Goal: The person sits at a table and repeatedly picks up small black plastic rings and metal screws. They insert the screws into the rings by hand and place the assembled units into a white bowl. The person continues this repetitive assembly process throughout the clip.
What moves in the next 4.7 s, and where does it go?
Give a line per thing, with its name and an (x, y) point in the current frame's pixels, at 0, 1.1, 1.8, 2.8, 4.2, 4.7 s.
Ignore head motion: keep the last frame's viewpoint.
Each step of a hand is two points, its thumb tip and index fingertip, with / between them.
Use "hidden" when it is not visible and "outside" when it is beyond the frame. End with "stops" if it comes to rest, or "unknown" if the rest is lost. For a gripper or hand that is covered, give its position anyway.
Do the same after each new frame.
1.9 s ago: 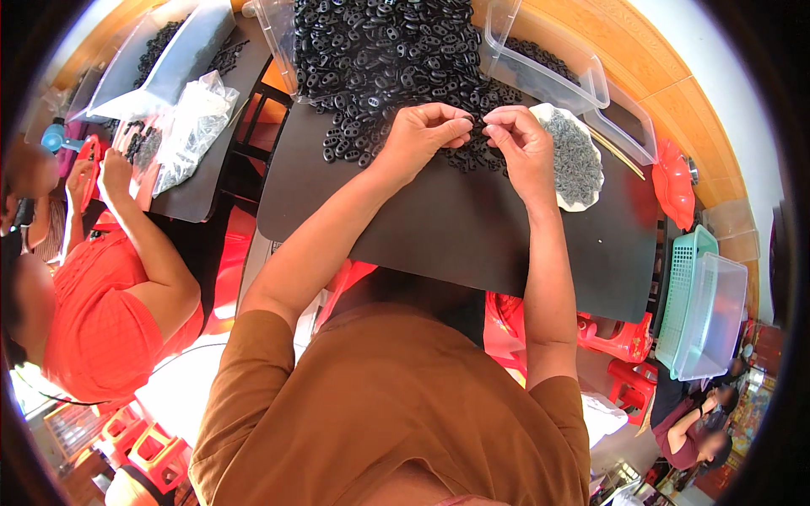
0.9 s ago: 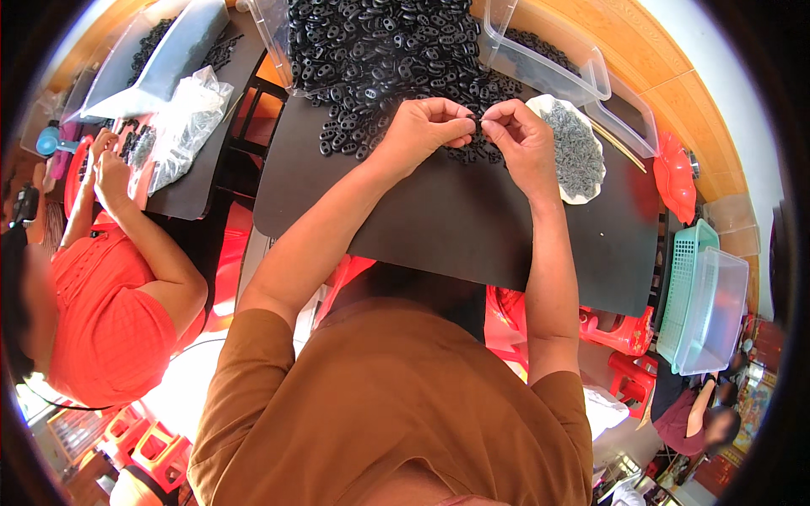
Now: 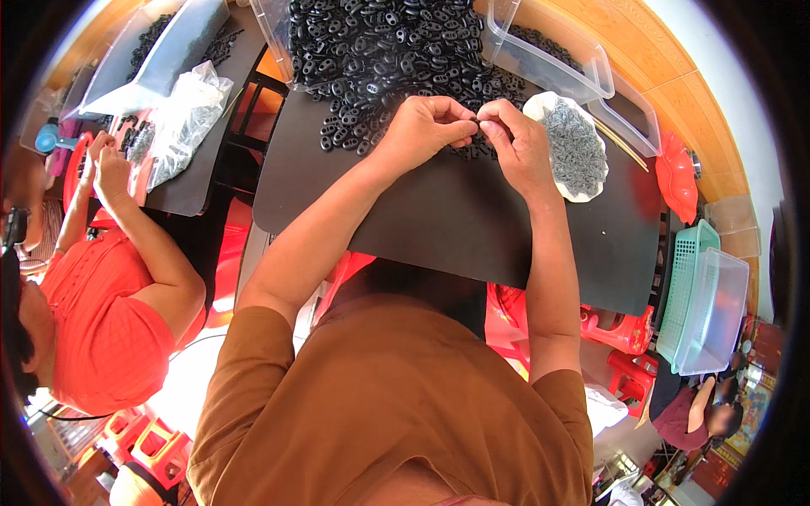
small black plastic insert: (476, 121) (478, 122) (474, 115) (485, 114) (453, 129) (449, 130)
left hand: (472, 126)/(471, 125) (473, 127)/(471, 126) (469, 116)/(470, 114) (364, 125)/(365, 115) (431, 128)/(435, 115) (434, 132)/(438, 119)
right hand: (487, 123)/(485, 118) (486, 118)/(488, 125) (477, 117)/(478, 117) (487, 115)/(491, 110) (455, 140)/(459, 124) (450, 144)/(456, 128)

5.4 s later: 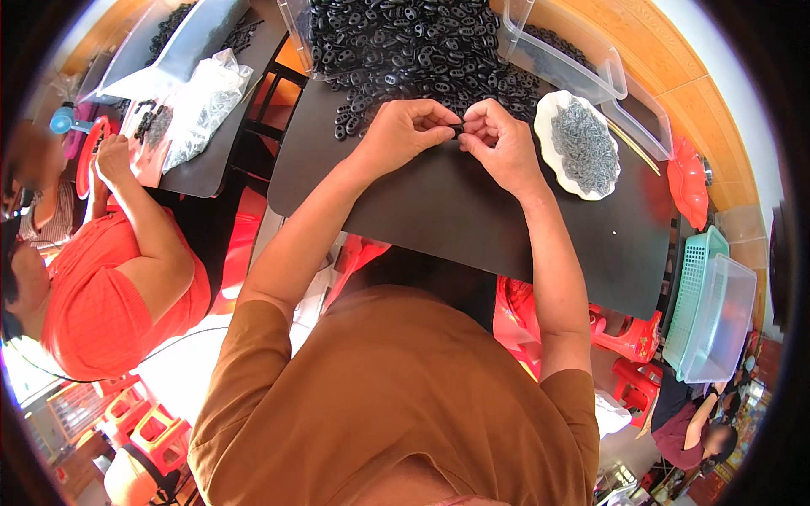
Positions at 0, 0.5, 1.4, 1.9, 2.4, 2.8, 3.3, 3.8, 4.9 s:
black oval plastic ring: (458, 129) (454, 143) (458, 149) (459, 149) (460, 152) (460, 152) (465, 146) hidden hidden
left hand: (448, 133)/(452, 123) (447, 144)/(451, 135) (449, 148)/(453, 141) (450, 150)/(454, 144) (452, 151)/(452, 146) (452, 150)/(453, 146) (450, 145)/(455, 135) (390, 159)/(394, 143) (471, 144)/(476, 126)
right hand: (460, 137)/(468, 123) (460, 151)/(465, 143) (464, 155)/(466, 147) (465, 155)/(468, 151) (468, 154)/(468, 152) (468, 154)/(468, 153) (472, 152)/(471, 142) (580, 75)/(575, 62) (563, 141)/(562, 139)

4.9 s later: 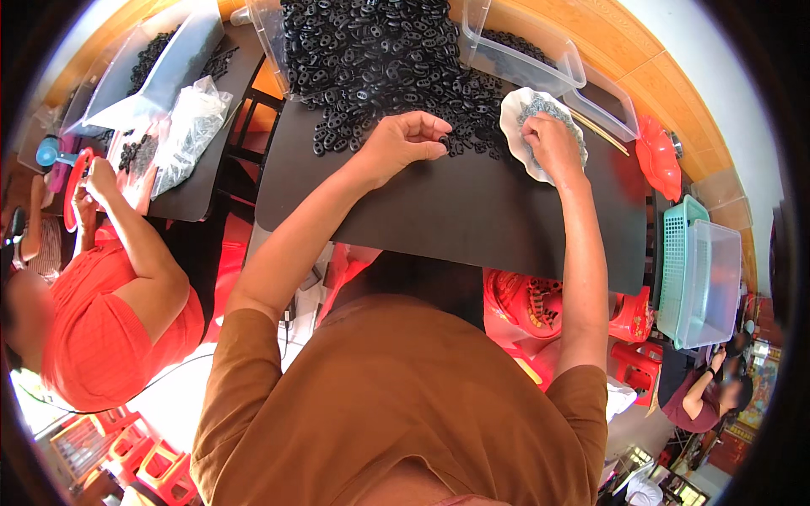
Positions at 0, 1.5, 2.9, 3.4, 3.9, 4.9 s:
tiny metal screw: hidden hidden hidden (506, 124) (477, 117) (461, 122)
left hand: (442, 148)/(445, 131) (493, 139)/(494, 125) (523, 131)/(520, 124) (429, 138)/(429, 132) (448, 154)/(454, 147) (454, 125)/(453, 125)
right hand: (529, 136)/(529, 134) (539, 134)/(543, 125) (548, 134)/(547, 127) (518, 117)/(518, 112) (482, 117)/(484, 114) (462, 129)/(459, 123)

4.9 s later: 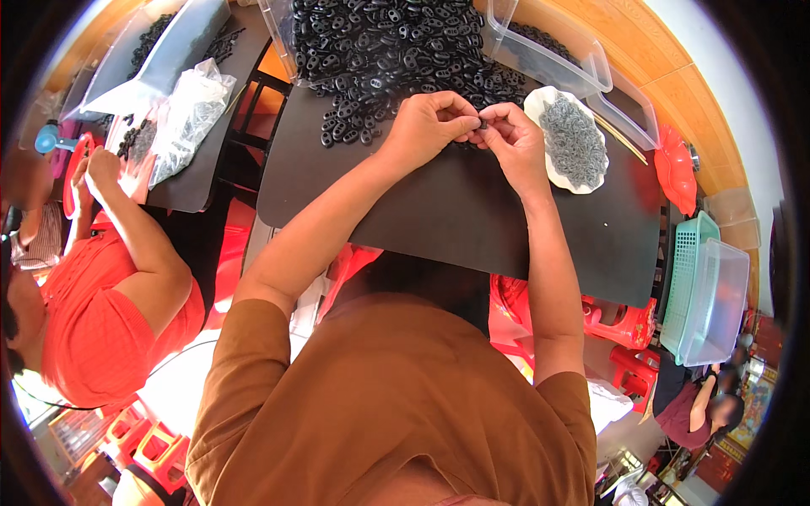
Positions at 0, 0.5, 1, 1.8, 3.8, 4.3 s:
right hand: (482, 126)/(479, 119) (481, 125)/(481, 121) (494, 116)/(500, 109) (488, 117)/(493, 113) (486, 116)/(488, 122) (481, 117)/(481, 120)

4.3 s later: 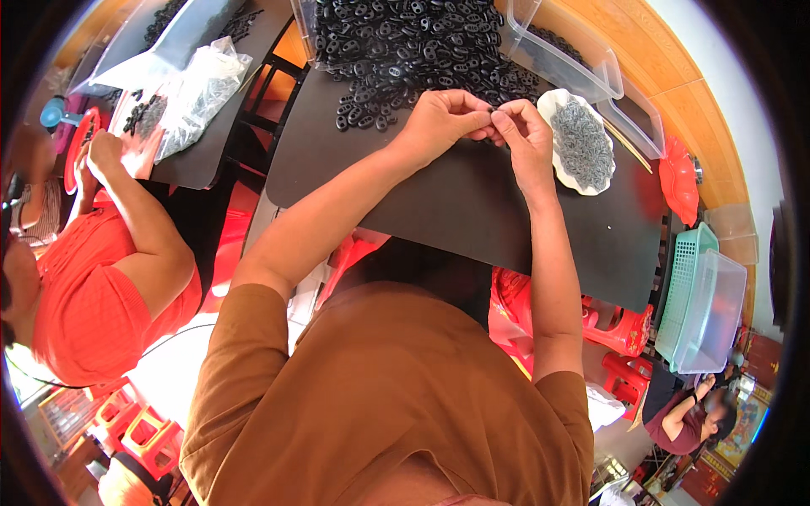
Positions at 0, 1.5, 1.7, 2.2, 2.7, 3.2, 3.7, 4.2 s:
small black plastic insert: (492, 114) (474, 137) (472, 137) (471, 126) hidden hidden hidden hidden
black oval plastic ring: hidden (462, 137) (461, 138) (463, 121) (467, 128) (463, 138) (466, 144) (467, 157)
left hand: (485, 116)/(487, 114) (455, 141)/(461, 130) (454, 140)/(461, 128) (457, 123)/(461, 114) (458, 132)/(462, 123) (454, 137)/(457, 133) (458, 145)/(463, 140) (461, 158)/(464, 152)
right hand: (496, 112)/(495, 116) (478, 145)/(477, 144) (476, 143)/(476, 141) (470, 137)/(476, 125) (468, 140)/(474, 125) (461, 146)/(469, 134) (468, 154)/(474, 148) (471, 162)/(475, 155)

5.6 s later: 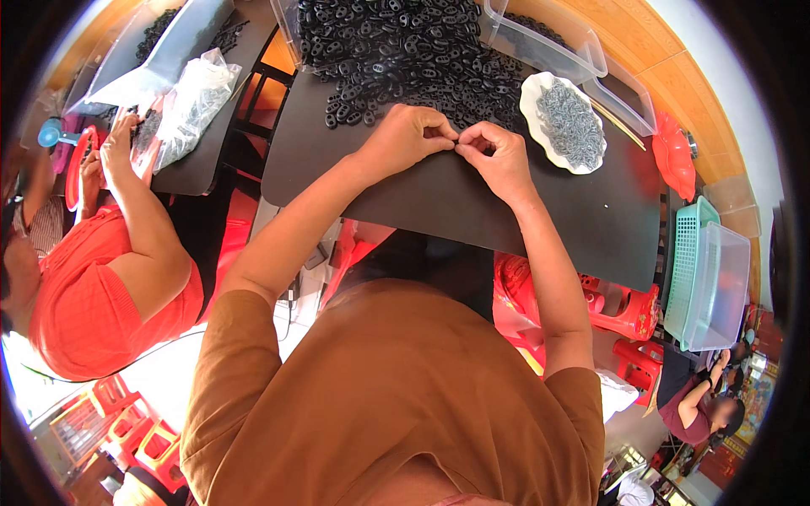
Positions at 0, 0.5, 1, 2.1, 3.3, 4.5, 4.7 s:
black oval plastic ring: (456, 142) (461, 127) (461, 129) (461, 120) (459, 133) (460, 146) (458, 147)
left hand: (449, 143)/(450, 138) (455, 133)/(457, 122) (451, 125)/(453, 116) (449, 117)/(454, 109) (450, 134)/(455, 126) (452, 146)/(456, 140) (451, 148)/(454, 142)
right hand: (460, 146)/(463, 142) (460, 137)/(466, 127) (463, 139)/(468, 130) (469, 129)/(468, 122) (456, 141)/(464, 131) (464, 151)/(467, 146) (462, 152)/(467, 148)

